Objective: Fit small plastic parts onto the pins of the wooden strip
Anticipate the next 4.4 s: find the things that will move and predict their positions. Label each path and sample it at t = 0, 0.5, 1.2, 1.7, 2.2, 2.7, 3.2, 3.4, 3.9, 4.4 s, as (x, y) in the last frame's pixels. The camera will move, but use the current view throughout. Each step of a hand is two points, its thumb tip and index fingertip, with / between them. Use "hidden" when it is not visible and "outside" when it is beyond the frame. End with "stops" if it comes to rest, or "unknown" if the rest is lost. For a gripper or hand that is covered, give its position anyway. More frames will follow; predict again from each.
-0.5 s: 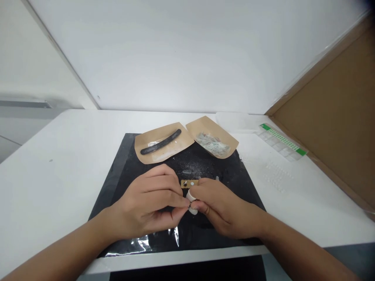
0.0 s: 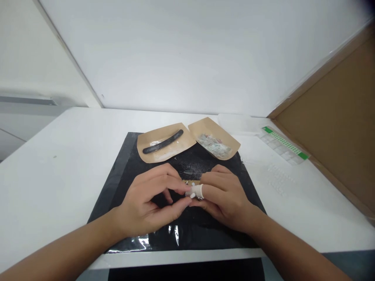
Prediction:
left hand: (187, 198)/(193, 190) (188, 196)/(194, 192) (185, 199)/(196, 192) (189, 199)/(199, 196) (191, 205)/(193, 203) (184, 197)/(192, 191) (183, 196)/(192, 196) (182, 197)/(193, 197) (184, 194)/(193, 192) (184, 195)/(191, 187)
right hand: (190, 198)/(202, 200) (189, 197)/(201, 201) (194, 193)/(199, 203) (194, 192)/(200, 203) (200, 192)/(197, 200) (192, 197)/(197, 199) (192, 191)/(197, 198) (192, 192)/(196, 198) (193, 213)/(194, 202) (195, 197)/(201, 202)

